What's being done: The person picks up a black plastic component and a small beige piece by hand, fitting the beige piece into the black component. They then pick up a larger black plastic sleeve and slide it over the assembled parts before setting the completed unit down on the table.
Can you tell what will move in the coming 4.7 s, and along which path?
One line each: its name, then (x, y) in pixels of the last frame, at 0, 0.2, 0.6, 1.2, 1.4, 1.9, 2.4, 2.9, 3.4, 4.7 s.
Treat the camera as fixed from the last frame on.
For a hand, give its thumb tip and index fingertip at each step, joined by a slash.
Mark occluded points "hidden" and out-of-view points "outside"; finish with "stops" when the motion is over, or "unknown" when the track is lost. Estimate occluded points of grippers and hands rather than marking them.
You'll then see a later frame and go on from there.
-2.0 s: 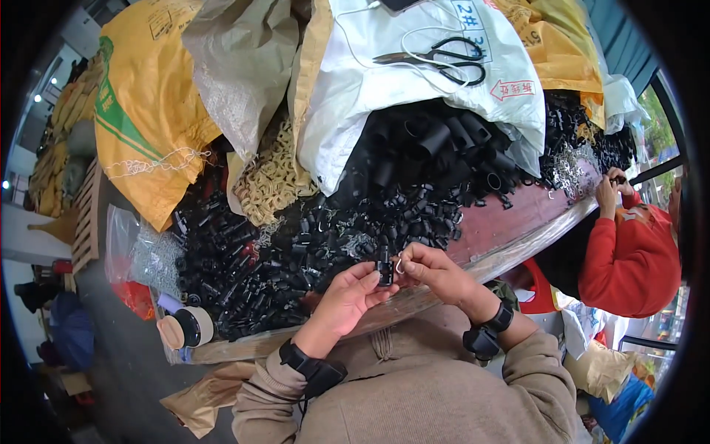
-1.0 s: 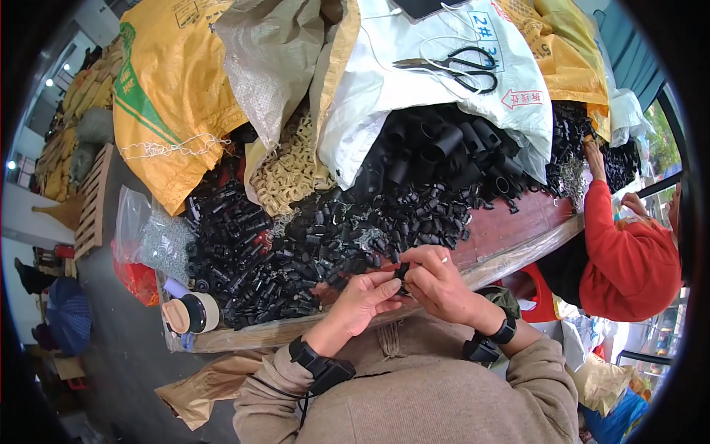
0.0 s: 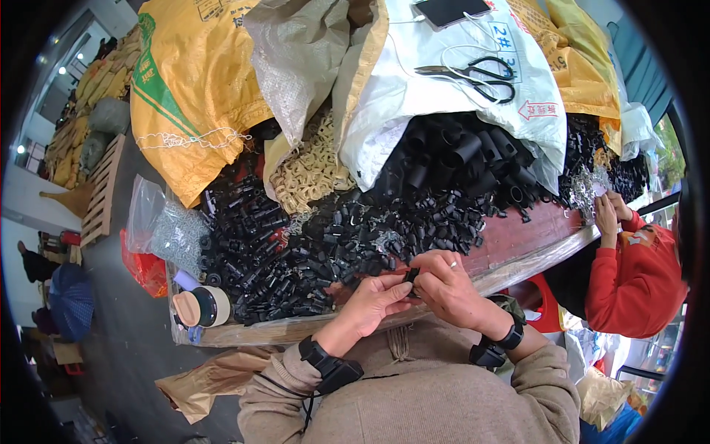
black plastic component with stem: (410, 277) (408, 269) (309, 219) (310, 201) (304, 203) (387, 246) (319, 201) (311, 208) (376, 221) (416, 267)
small beige plastic piece: hidden hidden hidden hidden hidden (405, 244) (345, 194) (366, 198) (433, 229) (442, 264)
left hand: (405, 283)/(413, 277) (400, 281)/(409, 276) (315, 230)/(310, 220) (315, 211)/(308, 205) (312, 217)/(306, 208) (378, 258)/(391, 246) (310, 211)/(324, 204) (306, 216)/(311, 212) (366, 228)/(374, 224) (405, 270)/(414, 266)
right hand: (423, 288)/(423, 283) (416, 282)/(422, 270) (407, 287)/(411, 269) (412, 293)/(413, 281) (416, 295)/(416, 283) (408, 260)/(403, 237) (344, 207)/(342, 191) (365, 209)/(365, 193) (428, 243)/(432, 228) (442, 271)/(436, 253)

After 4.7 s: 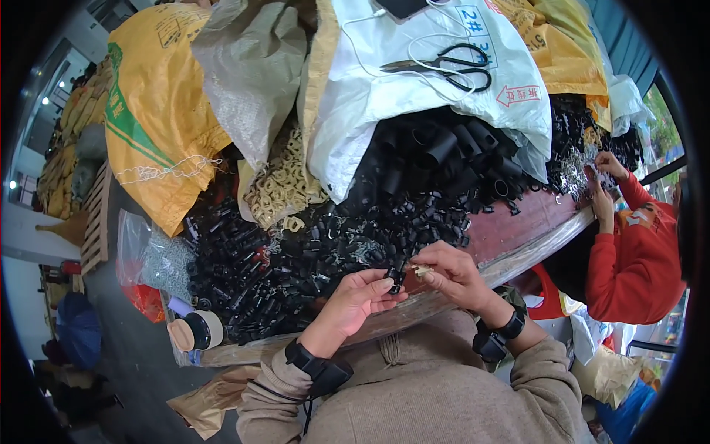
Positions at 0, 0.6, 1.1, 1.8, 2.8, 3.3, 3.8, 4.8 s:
black plastic component with stem: (396, 276) (394, 311) (394, 285) (392, 279) (404, 283) (406, 278) (403, 275) (397, 274)
small beige plastic piece: (422, 272) (400, 309) (392, 291) (394, 285) (401, 281) (405, 282) (399, 281) (392, 278)
small black plastic button: hidden hidden hidden (426, 264) (410, 286) (413, 280) hidden hidden
left hand: (385, 280)/(394, 275) (384, 301)/(398, 307) (386, 292)/(396, 290) (387, 289)/(391, 278) (396, 283)/(401, 271) (402, 285)/(409, 274) (389, 282)/(401, 282) (389, 277)/(397, 268)
right hand: (422, 280)/(415, 261) (411, 316)/(401, 299) (444, 272)/(442, 256) (436, 266)/(433, 259) (417, 289)/(414, 279) (414, 288)/(416, 273) (431, 277)/(430, 267) (481, 236)/(486, 210)

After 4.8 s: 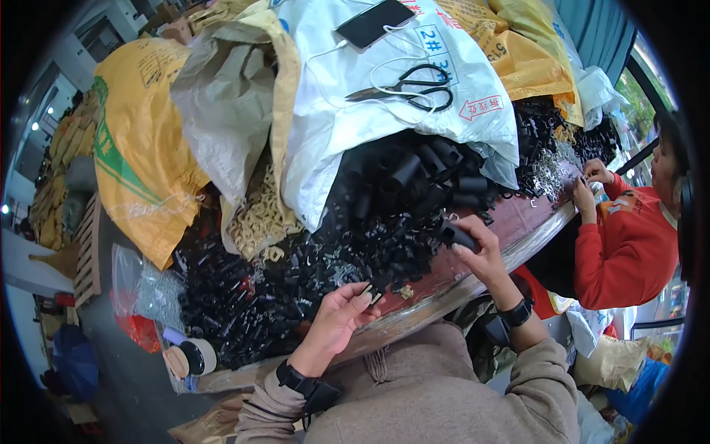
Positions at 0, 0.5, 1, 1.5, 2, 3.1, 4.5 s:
black plastic component with stem: (374, 292) (382, 309) (383, 303) (381, 315) hidden hidden hidden
small beige plastic piece: (369, 296) (380, 309) (381, 302) (379, 314) (378, 299) hidden hidden
large black plastic sleeve: (458, 236) (411, 302) (410, 298) (407, 313) (402, 303) (404, 290) (415, 311)
left hand: (366, 296)/(374, 287) (383, 314)/(387, 301) (383, 304)/(388, 295) (380, 313)/(386, 304) (383, 300)/(388, 289) (399, 301)/(395, 271) (419, 274)/(409, 236)
right hand: (453, 248)/(456, 223) (411, 323)/(403, 289) (406, 317)/(399, 287) (400, 333)/(398, 299) (395, 319)/(393, 285) (414, 307)/(386, 271) (411, 328)/(390, 289)

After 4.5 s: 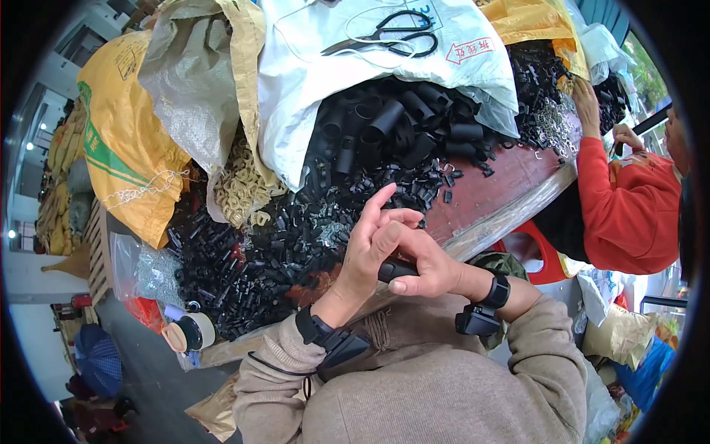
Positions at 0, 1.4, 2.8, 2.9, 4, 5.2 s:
small beige plastic piece: hidden (394, 225) (401, 185) stops
left hand: (399, 230)/(394, 188) (394, 231)/(393, 216) (247, 227)/(241, 217) (250, 228)/(243, 218) (256, 277)/(245, 261) (245, 282)/(227, 276)
right hand: (394, 291)/(373, 248) (409, 233)/(406, 220) (340, 239)/(342, 236) (341, 239)/(344, 237) (340, 243)/(346, 241) (336, 237)/(340, 241)

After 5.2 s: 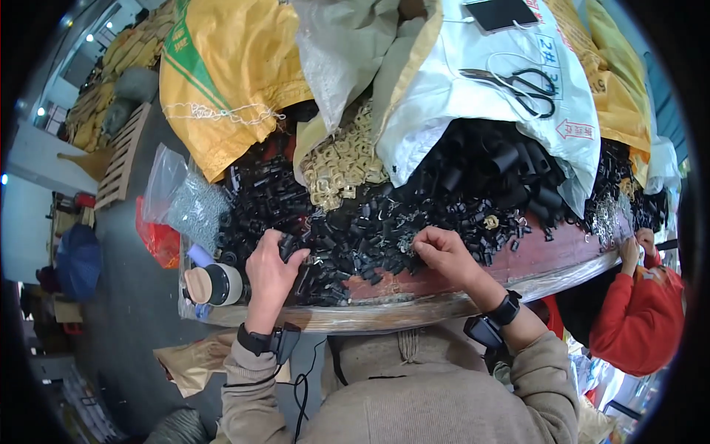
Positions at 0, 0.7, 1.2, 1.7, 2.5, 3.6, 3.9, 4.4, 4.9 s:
black plastic component with stem: (288, 246) (393, 253) (393, 248) (398, 264) (415, 274) (394, 259) (390, 249) (388, 255) (401, 253)
left hand: (300, 253)/(283, 241) (404, 256)/(398, 253) (410, 252)/(405, 247) (413, 265)/(409, 262) (409, 266)/(419, 260) (385, 261)/(399, 259) (378, 253)/(391, 250) (375, 258)/(388, 256) (388, 254)/(398, 253)
right hand: (415, 245)/(415, 250) (413, 250)/(412, 262) (415, 244)/(414, 258) (420, 264)/(417, 276) (425, 281)/(426, 275) (512, 236)/(513, 230) (509, 231)/(513, 217) (508, 230)/(508, 233) (515, 221)/(511, 219)

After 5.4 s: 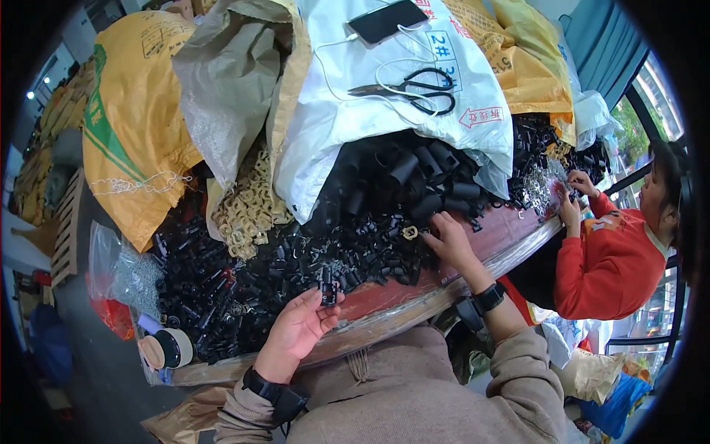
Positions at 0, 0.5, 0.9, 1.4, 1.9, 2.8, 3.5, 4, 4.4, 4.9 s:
black plastic component with stem: (328, 290) (318, 286) (332, 290) (346, 293) (361, 296) (357, 293) (361, 288) (360, 293) (359, 282) (360, 291)
small metal wire clip: hidden (426, 222) (427, 233) (427, 230) (388, 288) (368, 288) (374, 283) (374, 289) (374, 282) (376, 292)
right hand: (430, 231)/(434, 223) (427, 232)/(431, 229) (429, 235)/(432, 236) (429, 237)/(436, 235) (395, 280)/(397, 297) (376, 299)/(376, 291) (381, 282)/(385, 283) (382, 291)/(383, 292) (384, 283)/(382, 283) (380, 293)/(387, 291)

